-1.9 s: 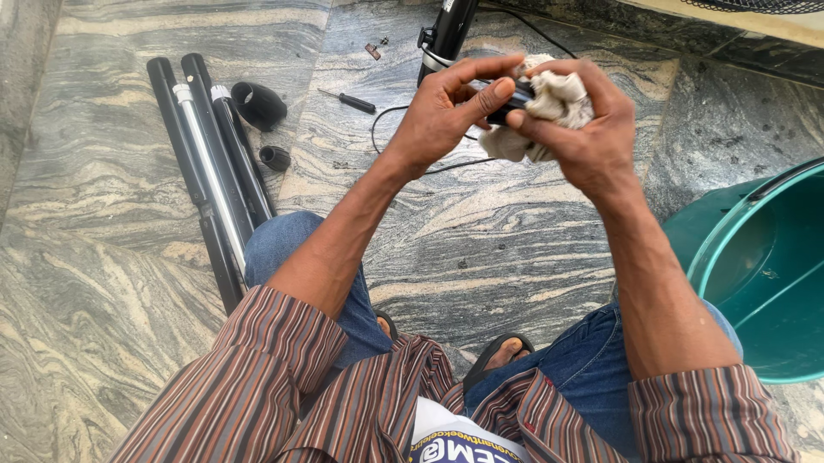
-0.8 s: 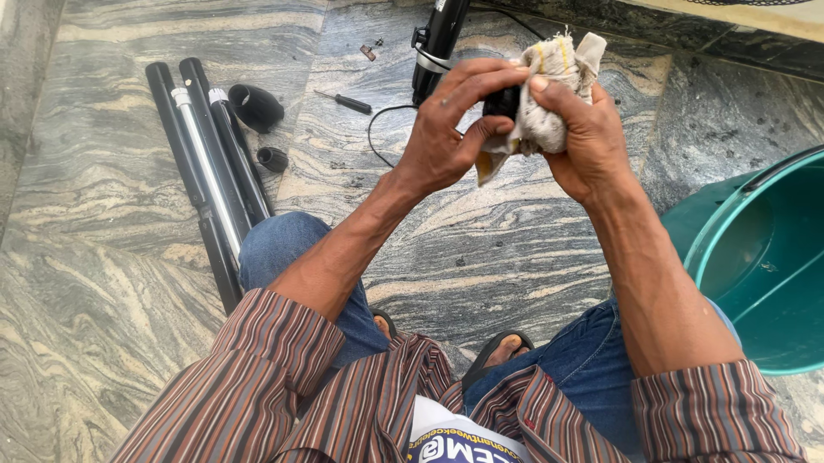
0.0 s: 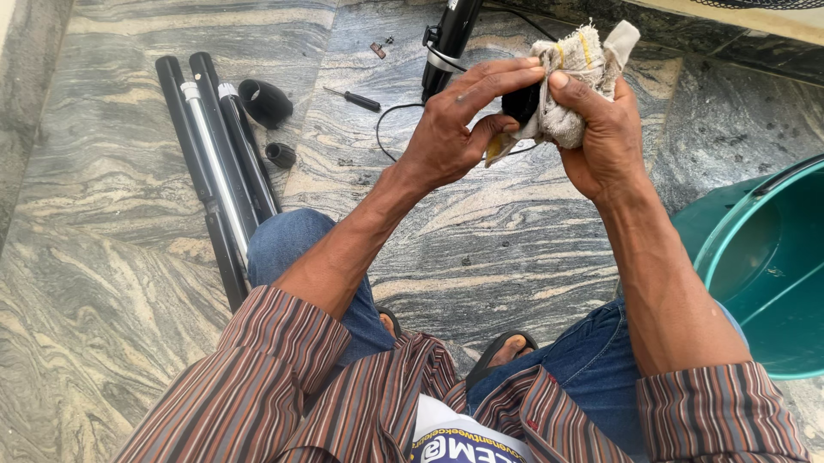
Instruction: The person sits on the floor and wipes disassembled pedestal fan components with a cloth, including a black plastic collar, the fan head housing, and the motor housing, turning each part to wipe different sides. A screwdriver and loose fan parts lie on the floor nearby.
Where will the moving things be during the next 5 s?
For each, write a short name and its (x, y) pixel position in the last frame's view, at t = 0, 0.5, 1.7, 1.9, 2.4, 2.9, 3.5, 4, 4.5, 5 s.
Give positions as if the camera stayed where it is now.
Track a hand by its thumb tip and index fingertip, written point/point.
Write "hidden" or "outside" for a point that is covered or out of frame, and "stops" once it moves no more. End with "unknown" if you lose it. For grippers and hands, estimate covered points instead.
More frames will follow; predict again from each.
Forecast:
off-white cloth: (570, 84) (548, 88) (582, 72) (571, 86) (563, 83) (545, 103) (578, 81) (605, 70) (539, 117) (542, 103)
black ribbed plastic collar: (521, 102) (513, 80) (513, 69) (520, 98) (505, 61) (499, 63) (494, 66) (512, 76) (508, 89) (512, 94)
left hand: (521, 126)/(536, 73) (501, 83)/(515, 72) (514, 100)/(517, 40) (529, 121)/(535, 65) (478, 74)/(499, 30) (502, 89)/(521, 75) (469, 51)/(502, 56) (475, 58)/(515, 56) (487, 82)/(508, 62) (499, 93)/(514, 71)
right hand: (558, 84)/(563, 57) (509, 121)/(549, 64) (569, 77)/(579, 42) (556, 84)/(564, 58) (542, 93)/(565, 53) (504, 118)/(528, 80) (557, 72)/(590, 14) (594, 44)/(623, 10) (533, 89)/(533, 74) (523, 97)/(537, 67)

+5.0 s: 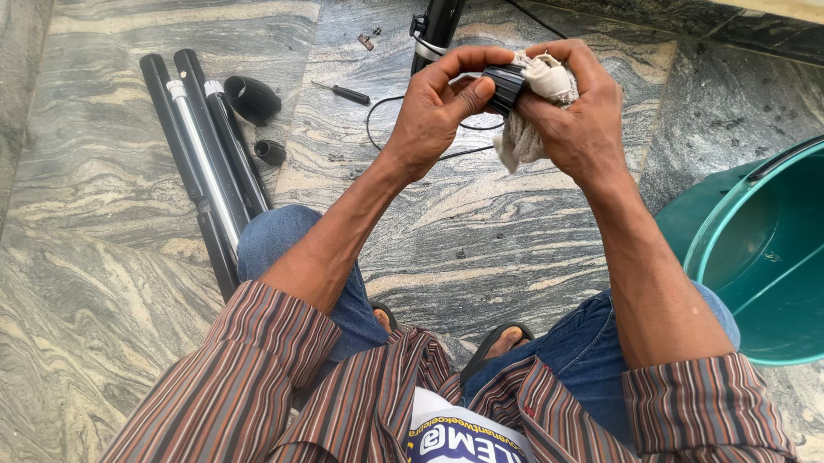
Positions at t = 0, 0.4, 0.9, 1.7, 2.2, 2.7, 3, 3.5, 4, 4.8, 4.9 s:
off-white cloth: (536, 96) (534, 120) (575, 90) (572, 86) (537, 113) (498, 129) (509, 123) (508, 123) (514, 118) stops
black ribbed plastic collar: (505, 87) (509, 118) (493, 81) (489, 79) (478, 81) (286, 122) (238, 132) (264, 149) (304, 171) (329, 174) (307, 164)
left hand: (492, 87)/(506, 64) (503, 97)/(516, 87) (467, 56)/(504, 66) (462, 55)/(501, 91) (489, 68)/(490, 36) (334, 53)/(327, 42) (259, 130)/(239, 118) (282, 154)/(257, 130) (302, 185)/(297, 147) (328, 174)/(325, 168) (306, 165)/(303, 165)
right hand: (516, 91)/(530, 60) (519, 107)/(531, 86) (581, 57)/(582, 46) (575, 60)/(580, 40) (539, 84)/(541, 68) (490, 100)/(490, 80) (509, 99)/(509, 78) (509, 101)/(504, 79) (510, 91)/(513, 72) (523, 86)/(522, 58) (520, 81)/(522, 60)

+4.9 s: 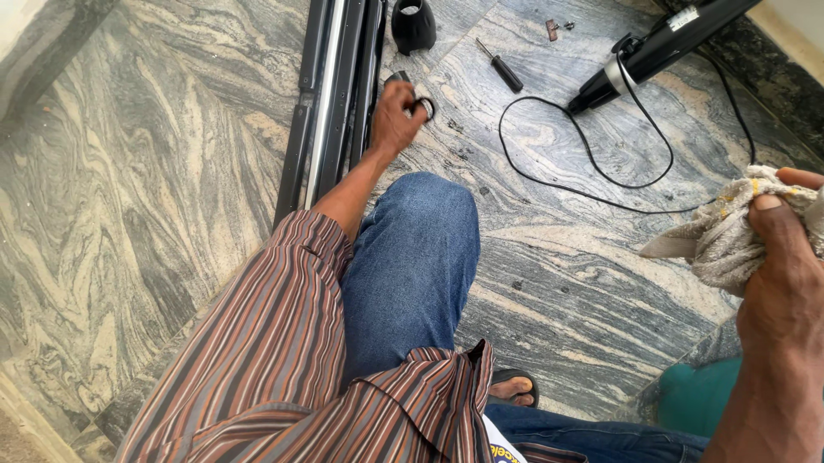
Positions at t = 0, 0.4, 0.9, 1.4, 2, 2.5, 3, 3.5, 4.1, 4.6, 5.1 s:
off-white cloth: (731, 231) (726, 229) (720, 231) (720, 231) (722, 232) (719, 230) (730, 232) outside outside (748, 235) (725, 334)
black ribbed plastic collar: (422, 109) (421, 107) (401, 66) (384, 53) (394, 51) (392, 52) (397, 46) (389, 75) stops
left hand: (418, 108)/(413, 105) (414, 109)/(412, 104) (399, 73)/(398, 79) (381, 50)/(376, 44) (408, 61)/(380, 32) (407, 71)/(389, 48) (398, 56)/(383, 42) (762, 224)/(802, 170) outside (771, 163)/(759, 171) (816, 275)/(801, 298)
right hand: (766, 200)/(781, 177) (761, 200)/(774, 178) (755, 205)/(765, 184) (753, 205)/(765, 182) (757, 207)/(768, 179) (754, 209)/(764, 183) (757, 200)/(768, 178) outside outside (806, 255)/outside (721, 360)/(750, 362)

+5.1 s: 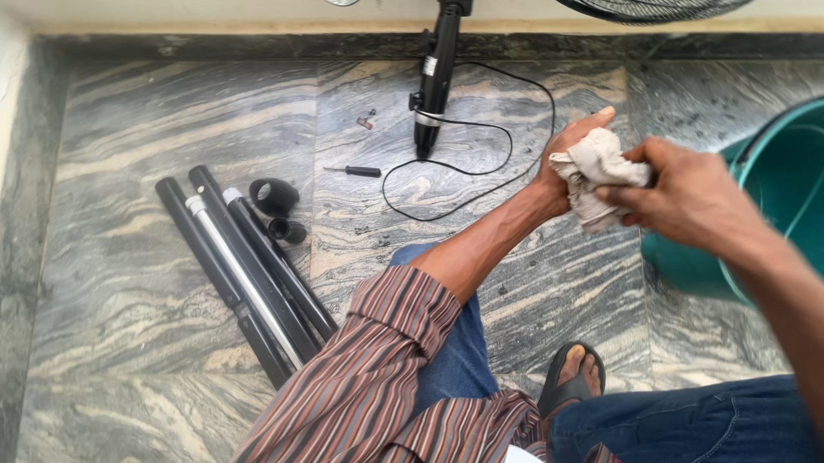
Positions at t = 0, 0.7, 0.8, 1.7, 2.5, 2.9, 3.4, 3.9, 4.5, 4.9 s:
off-white cloth: (599, 177) (729, 138) (735, 128) (635, 174) (630, 163) (644, 90) (672, 69) (547, 77) (404, 70) outside
black fan motor housing with neck: (440, 62) (440, 62) (440, 62) (452, 12) (472, 9) outside outside outside (393, 47) (388, 42)
left hand: (599, 110)/(609, 125) (617, 132)/(623, 116) (619, 122)/(623, 106) (475, 47)/(425, 35) (471, 77)/(441, 54) (550, 96)/(519, 48) (617, 94)/outside (471, 59)/(476, 17) (357, 46)/(397, 19) (362, 55)/(379, 10)
right hand: (605, 192)/(624, 179) (823, 118)/(818, 98) outside/(813, 86) (658, 155)/(631, 152) (653, 146)/(627, 140) (670, 84)/(649, 42) (679, 6)/outside (534, 86)/(525, 16) (408, 76)/(387, 29) outside

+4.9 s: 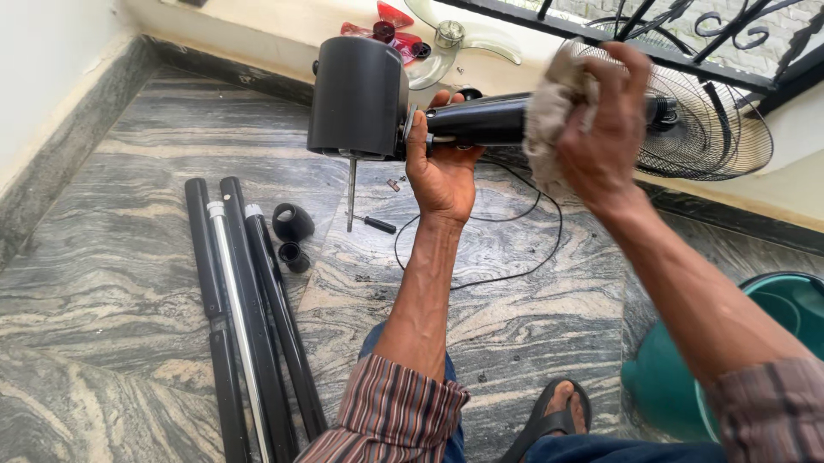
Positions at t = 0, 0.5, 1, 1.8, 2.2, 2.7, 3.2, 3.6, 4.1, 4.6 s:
off-white cloth: (556, 118) (536, 139) (582, 158) (595, 183) (691, 201) (560, 195) (675, 122) (487, 185) (479, 201) (485, 199)
black fan motor housing with neck: (438, 118) (417, 123) (432, 127) (467, 126) (428, 118) (446, 125) (449, 143) (485, 132) (467, 130) (427, 129)
left hand: (416, 120)/(438, 96) (403, 127)/(401, 86) (424, 125)/(426, 91) (442, 124)/(463, 103) (403, 119)/(397, 67) (438, 123)/(442, 93) (441, 118)/(454, 119) (469, 137)/(484, 128) (467, 148)/(471, 135) (437, 127)/(429, 109)
right hand: (576, 83)/(578, 64) (556, 105)/(555, 88) (609, 136)/(608, 131) (682, 147)/(638, 113) (650, 147)/(643, 153) (555, 170)/(557, 158) (713, 97)/(695, 107) (500, 131)/(500, 150) (493, 164)/(498, 147) (489, 217)/(487, 170)

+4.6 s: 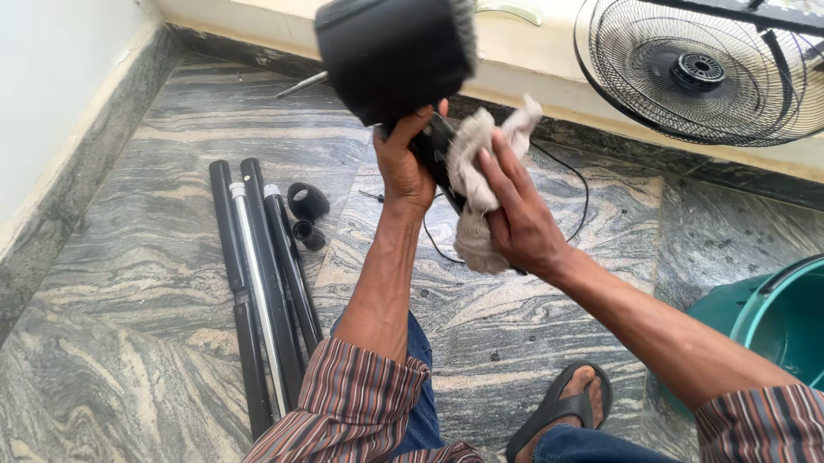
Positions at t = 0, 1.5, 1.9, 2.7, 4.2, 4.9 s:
off-white cloth: (483, 180) (610, 103) (498, 136) (510, 185) (514, 185) (495, 196)
black fan motor housing with neck: (418, 109) (420, 133) (432, 137) (439, 134) (417, 128) (431, 130)
left hand: (428, 107)/(420, 87) (412, 108)/(450, 77) (407, 118)/(453, 76) (408, 102)/(454, 68) (423, 85)/(436, 82) (468, 101)/(467, 91)
right hand: (489, 199)/(482, 150) (611, 61)/(627, 54) (498, 157)/(488, 145) (505, 195)/(521, 151) (503, 209)/(514, 146) (486, 200)/(477, 149)

